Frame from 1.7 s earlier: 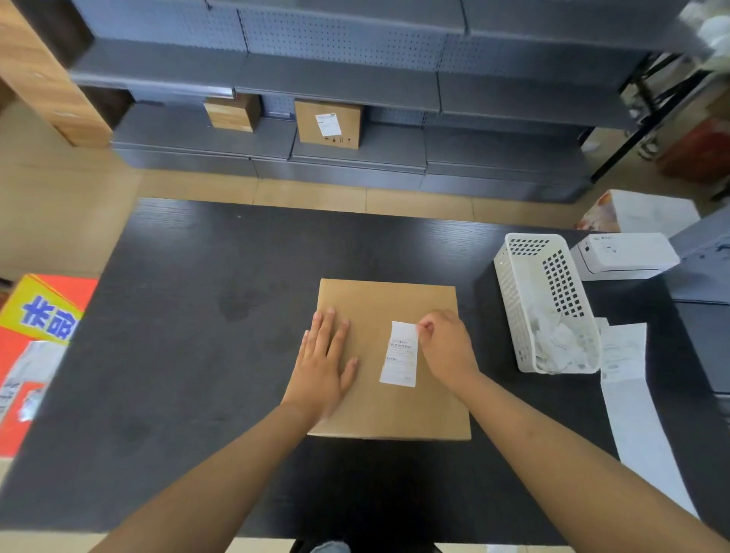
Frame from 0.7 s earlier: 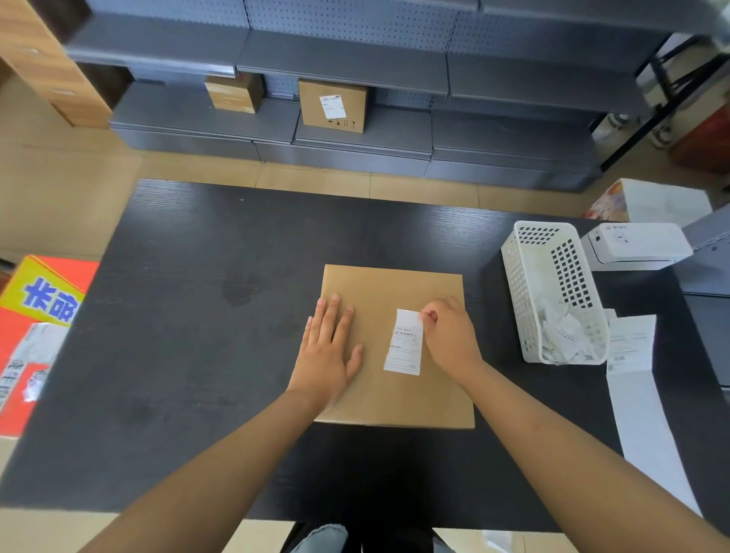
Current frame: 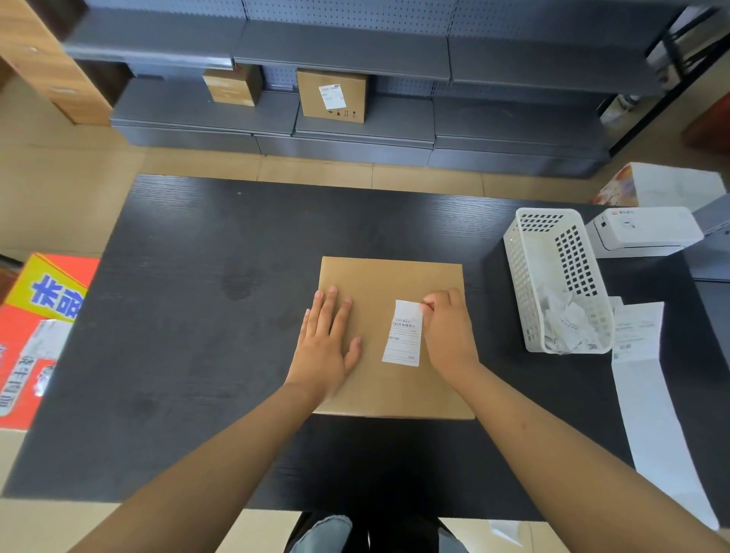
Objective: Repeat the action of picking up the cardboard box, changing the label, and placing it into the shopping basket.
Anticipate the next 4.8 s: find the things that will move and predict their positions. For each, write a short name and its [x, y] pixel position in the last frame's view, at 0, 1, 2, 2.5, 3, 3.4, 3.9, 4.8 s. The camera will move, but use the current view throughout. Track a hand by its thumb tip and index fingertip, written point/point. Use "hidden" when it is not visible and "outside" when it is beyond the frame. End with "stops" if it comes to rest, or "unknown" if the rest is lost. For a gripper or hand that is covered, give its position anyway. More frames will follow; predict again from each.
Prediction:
right hand: [430, 305]/[424, 311] [424, 305]/[421, 314] [423, 304]/[425, 301] [427, 308]/[422, 301] [432, 312]/[427, 296] [430, 308]/[428, 313] [423, 304]/[419, 309] [416, 309]/[419, 316]

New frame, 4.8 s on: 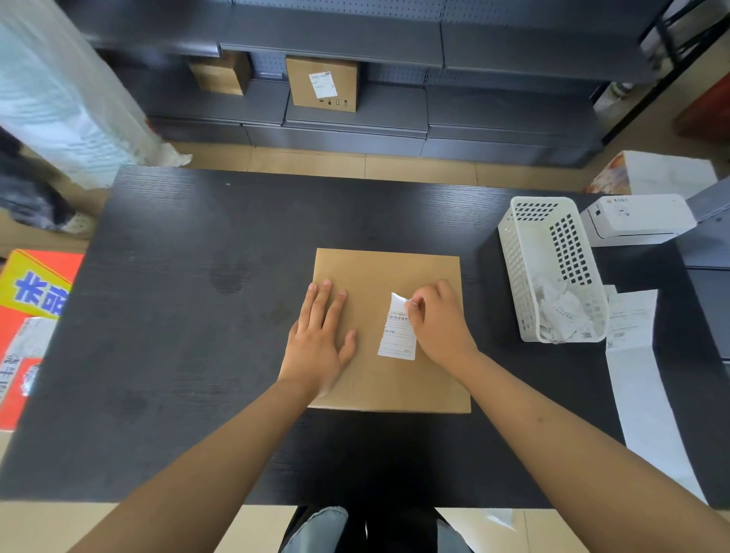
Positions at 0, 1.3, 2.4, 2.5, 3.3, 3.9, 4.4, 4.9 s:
narrow white label: [398, 328] [394, 341] [436, 262] [431, 289] [605, 307] [562, 309] hidden hidden
left hand: [351, 329]/[339, 290] [345, 326]/[332, 287] [354, 330]/[343, 289] [354, 330]/[343, 290] [453, 317]/[450, 299] [523, 342]/[518, 326] [569, 355]/[562, 342] [605, 357]/[590, 352]
right hand: [411, 301]/[413, 307] [414, 324]/[414, 334] [456, 262]/[457, 268] [450, 287]/[450, 290] [612, 306]/[604, 303] [566, 327]/[561, 315] [671, 354]/[659, 341] [707, 371]/[688, 355]

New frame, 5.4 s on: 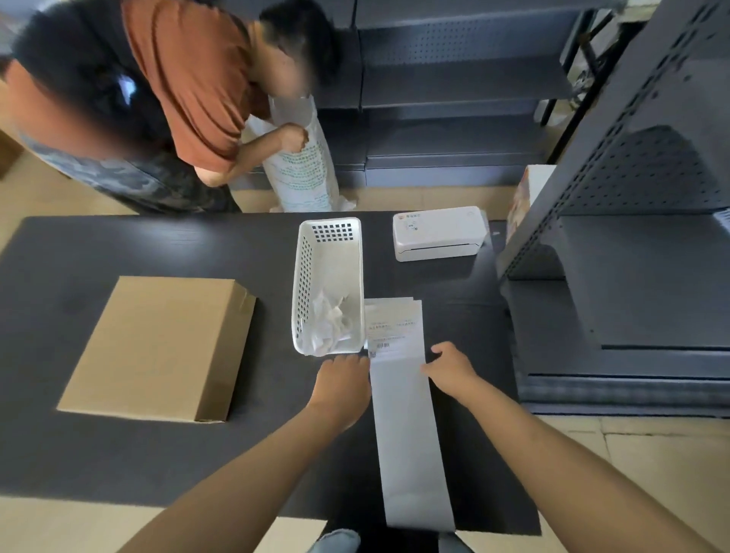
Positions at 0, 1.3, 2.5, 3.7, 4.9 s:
square white shipping label: [395, 330] [397, 357] [404, 378] [352, 326] [143, 336]
long white strip of labels: [407, 422] [418, 451] [424, 454] [391, 401] [391, 401]
left hand: [360, 370]/[361, 370] [420, 382]/[410, 376] [400, 366]/[398, 374] [347, 355]/[343, 341] [111, 318]/[116, 324]
right hand: [419, 370]/[433, 347] [421, 393]/[414, 393] [438, 414]/[424, 411] [364, 322]/[363, 321] [161, 326]/[163, 340]

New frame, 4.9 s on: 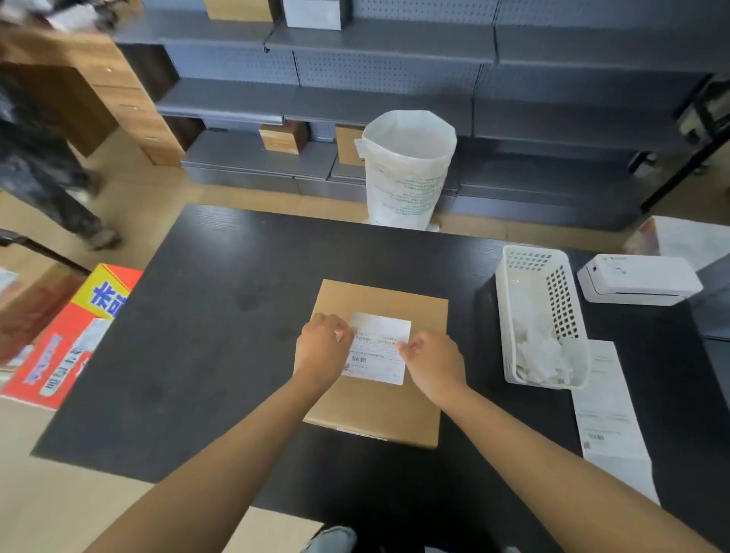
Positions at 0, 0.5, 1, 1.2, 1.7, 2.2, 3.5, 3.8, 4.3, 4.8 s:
flat brown cardboard box: [378, 361] [378, 361] [378, 361] [378, 361] [378, 361] [378, 361] [369, 367] [382, 336] [571, 413] outside
square white shipping label: [376, 348] [372, 349] [373, 349] [372, 348] [374, 348] [371, 350] [372, 355] [389, 318] [589, 390] outside
left hand: [349, 325]/[347, 331] [349, 325]/[347, 328] [352, 329]/[345, 332] [353, 331]/[341, 327] [357, 349]/[362, 320] [347, 356]/[351, 320] [316, 356]/[313, 355] [328, 305]/[329, 314] [504, 348]/[490, 342] outside
right hand: [401, 341]/[409, 356] [397, 341]/[400, 358] [395, 341]/[399, 354] [397, 341]/[404, 352] [381, 355]/[397, 317] [386, 363]/[400, 322] [420, 372]/[430, 379] [445, 343]/[453, 355] [690, 470]/[683, 473] outside

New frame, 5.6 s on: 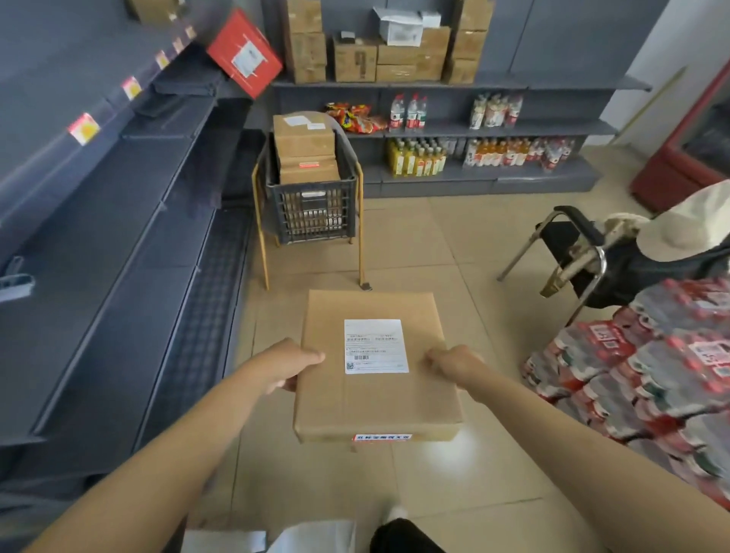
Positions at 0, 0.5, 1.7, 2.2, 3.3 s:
flat brown cardboard box: [375, 363] [357, 261] [312, 153] [310, 160] [307, 149]
square white shipping label: [375, 345] [355, 248] [311, 145] [309, 155] [306, 142]
left hand: [324, 356]/[321, 359] [319, 251]/[319, 254] [285, 145]/[280, 155] [285, 155]/[281, 162] [278, 145]/[271, 144]
right hand: [427, 351]/[432, 367] [394, 249]/[402, 262] [337, 141]/[342, 151] [333, 151]/[338, 158] [334, 140]/[333, 142]

